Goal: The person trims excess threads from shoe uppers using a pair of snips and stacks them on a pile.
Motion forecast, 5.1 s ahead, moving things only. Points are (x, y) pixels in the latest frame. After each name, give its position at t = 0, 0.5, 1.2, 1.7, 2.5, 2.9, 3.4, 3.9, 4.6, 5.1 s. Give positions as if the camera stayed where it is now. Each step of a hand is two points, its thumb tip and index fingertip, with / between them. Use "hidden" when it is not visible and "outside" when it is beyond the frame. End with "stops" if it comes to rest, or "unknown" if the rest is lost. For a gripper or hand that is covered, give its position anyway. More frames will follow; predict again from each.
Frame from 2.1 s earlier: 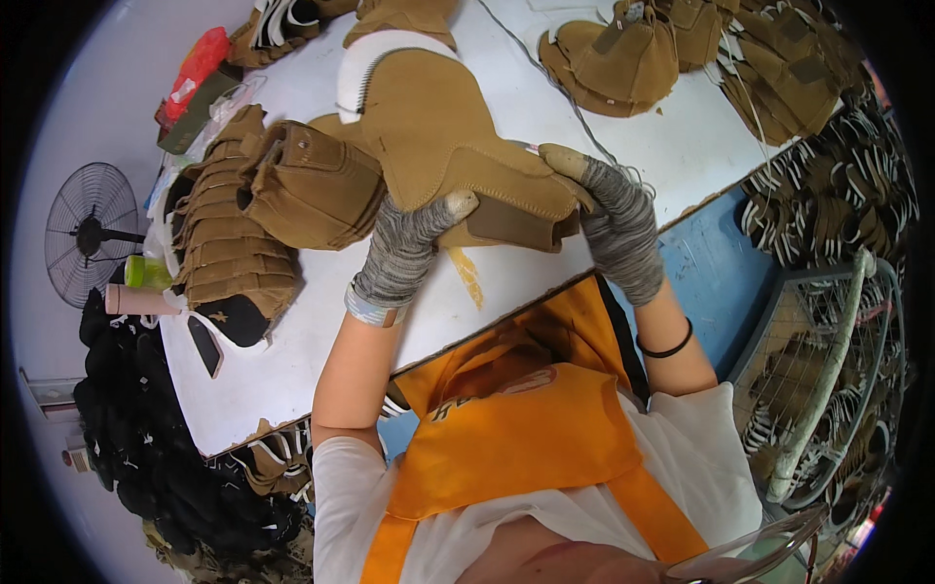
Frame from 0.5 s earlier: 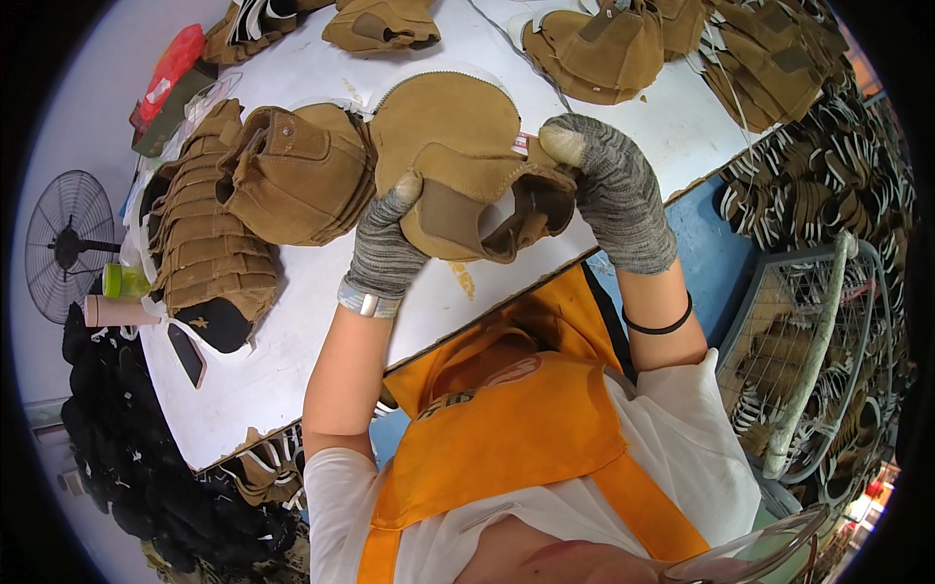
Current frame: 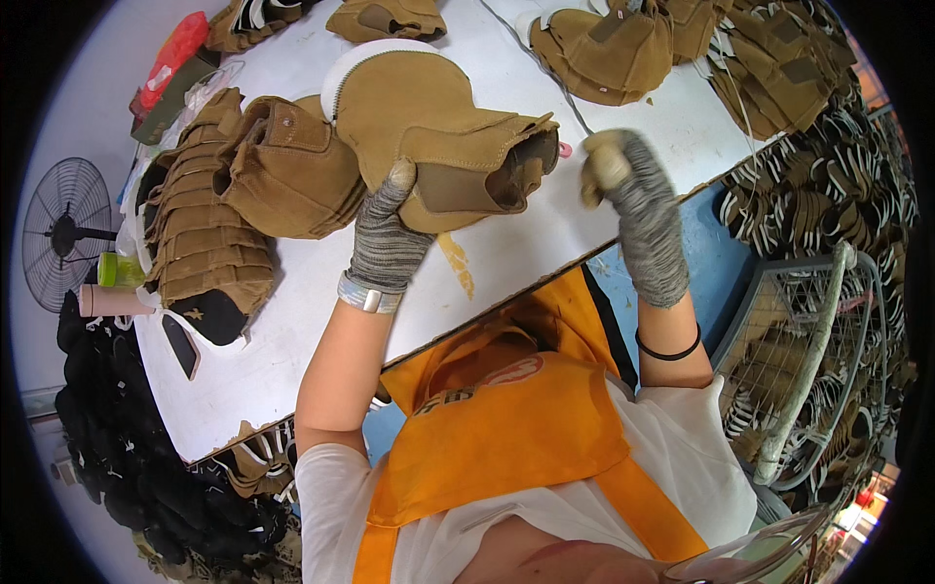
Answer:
brown shoe upper with white toe: (431, 139) (424, 137) (423, 136) (417, 124) (423, 131) (425, 131) (429, 131) (430, 130) (426, 133) (444, 142)
pink-handled thread snips: (562, 149) (562, 149) (562, 149) (592, 160) (632, 177) (582, 183) (566, 175) (566, 179) (572, 169) hidden
left hand: (402, 165)/(427, 130) (407, 170)/(418, 132) (418, 174)/(413, 134) (417, 174)/(411, 134) (428, 166)/(435, 147) (434, 168)/(440, 149) (440, 169)/(448, 152) (441, 170)/(450, 152) (437, 167)/(442, 147) (418, 183)/(453, 143)
right hand: (596, 156)/(587, 149) (554, 193)/(542, 170) (583, 175)/(584, 153) (551, 152)/(562, 146) (614, 189)/(591, 176) (588, 195)/(589, 172) (568, 191)/(580, 170) (570, 194)/(574, 176) (580, 186)/(578, 176) (558, 169)/(550, 133)

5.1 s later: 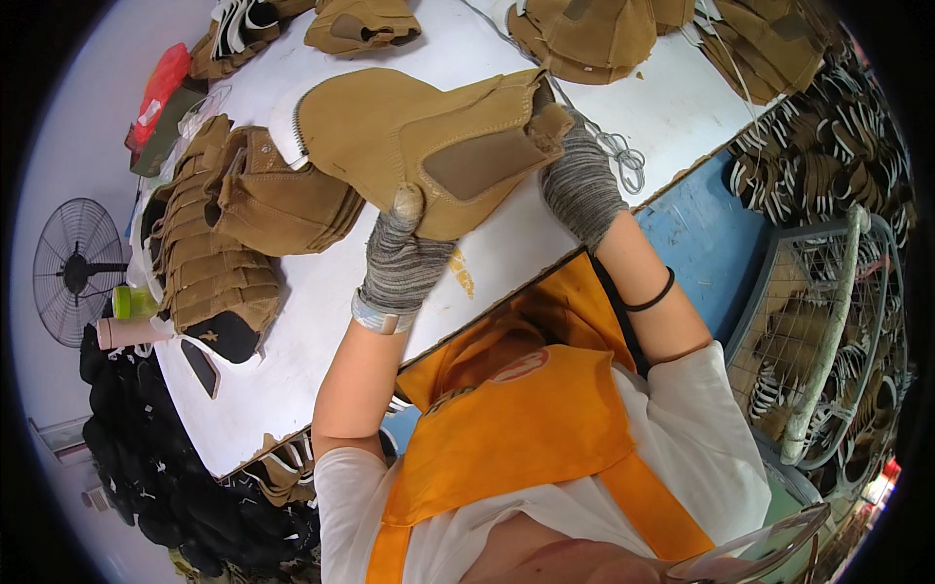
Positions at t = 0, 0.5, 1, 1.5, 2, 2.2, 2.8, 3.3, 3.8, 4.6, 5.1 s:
brown shoe upper with white toe: (424, 146) (461, 146) (528, 44) (442, 57) (451, 72) (432, 73) (485, 49) (374, 20) (246, 153) (272, 163) (286, 156)
brown shoe upper with white toe: (362, 25) (362, 25) (362, 25) (362, 25) (362, 25) (362, 25) (362, 25) (362, 25) (362, 25) (362, 25) (338, 2)
left hand: (399, 191)/(435, 144) (428, 179)/(467, 134) (405, 136)/(426, 109) (486, 153)/(382, 74) (435, 173)/(420, 119) (426, 169)/(393, 121) (541, 222)/(474, 144) (399, 232)/(303, 196) (235, 231)/(244, 204) (240, 196)/(243, 129) (293, 222)/(233, 209)
right hand: (552, 157)/(540, 120) (540, 201)/(534, 118) (610, 63)/(602, 41) (507, 163)/(527, 57) (491, 195)/(450, 152) (526, 180)/(525, 127) (476, 200)/(530, 86) (424, 71)/(447, 26) (225, 198)/(265, 84) (276, 193)/(281, 105) (365, 39)/(369, 21)

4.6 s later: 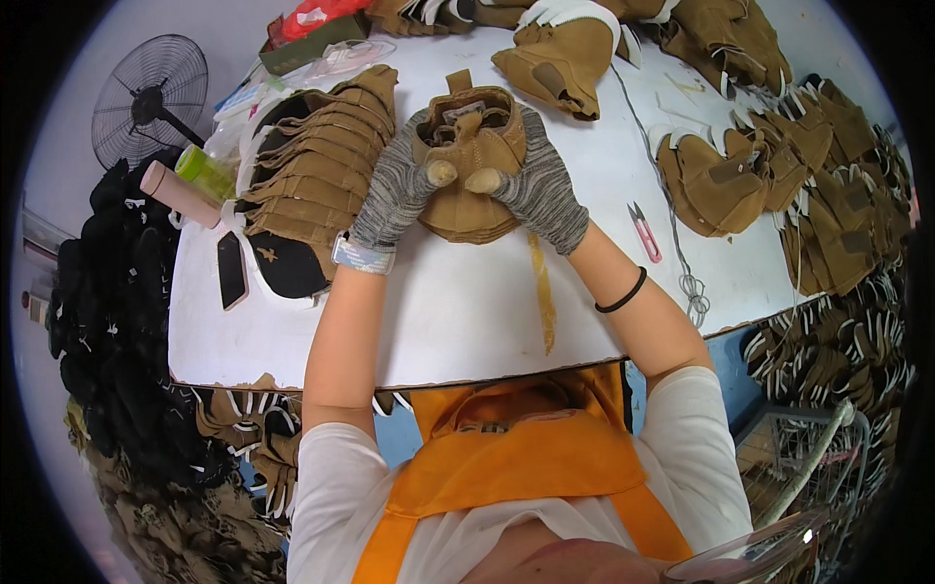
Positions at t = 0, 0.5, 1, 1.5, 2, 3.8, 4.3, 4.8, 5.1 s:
brown shoe upper with white toe: (558, 64) (564, 53) (557, 51) (599, 122) (676, 221) (633, 246) (644, 229) (629, 215) (629, 215)
brown shoe upper with white toe: hidden hidden hidden (568, 89) (589, 138) (634, 113) stops
left hand: (463, 167)/(451, 104) (457, 213)/(406, 163) (518, 303)/(521, 279) (532, 294)/(522, 251) (613, 243)/(611, 234) (527, 228)/(557, 218) (532, 237)/(564, 214) (543, 260)/(559, 212) (532, 246)/(560, 215)
right hand: (473, 183)/(489, 109) (565, 99)/(570, 84) (601, 77)/(597, 67) (679, 107)/(673, 95) (744, 238)/(735, 217) (684, 251)/(661, 242) (670, 317)/(679, 287) (648, 302)/(647, 297) (641, 316)/(653, 295)

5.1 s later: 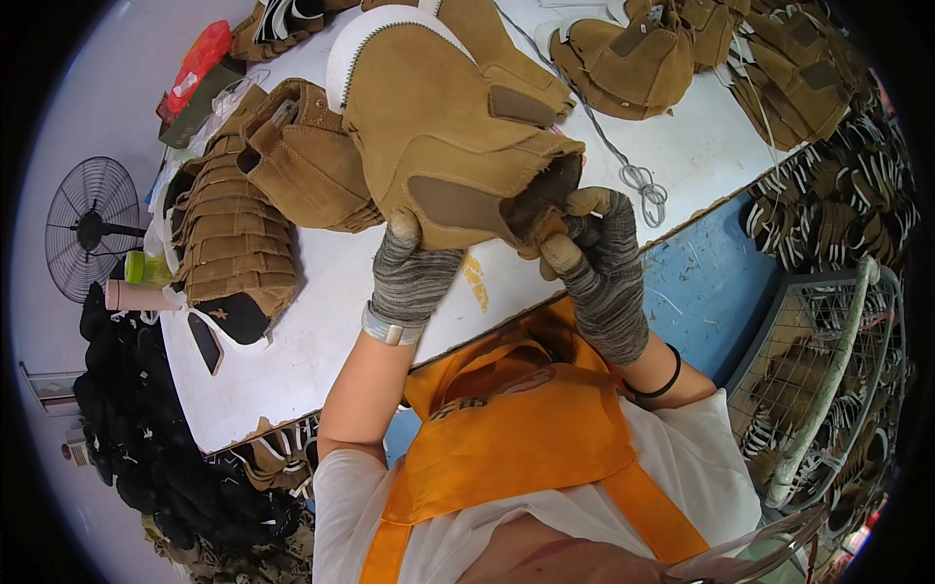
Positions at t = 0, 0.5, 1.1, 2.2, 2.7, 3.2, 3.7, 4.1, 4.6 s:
pink-handled thread snips: hidden hidden hidden hidden hidden (594, 169) (579, 157) (531, 200) (507, 205)
brown shoe upper with white toe: (446, 139) (449, 145) (446, 162) (466, 156) (462, 147) (479, 158) (488, 150) (487, 161) (483, 170)
left hand: (392, 217)/(439, 164) (384, 205)/(439, 162) (358, 193)/(426, 155) (357, 196)/(427, 156) (362, 189)/(424, 153) (410, 238)/(426, 203) (484, 189)/(484, 183) (468, 174)/(479, 195) (474, 191)/(481, 189)
right hand: (552, 243)/(567, 211) (546, 252)/(563, 217) (509, 131)/(483, 90) (553, 127)/(566, 109) (560, 149)/(570, 137) (557, 184)/(558, 142) (534, 171)/(539, 163) (543, 213)/(554, 186) (544, 205)/(545, 177)

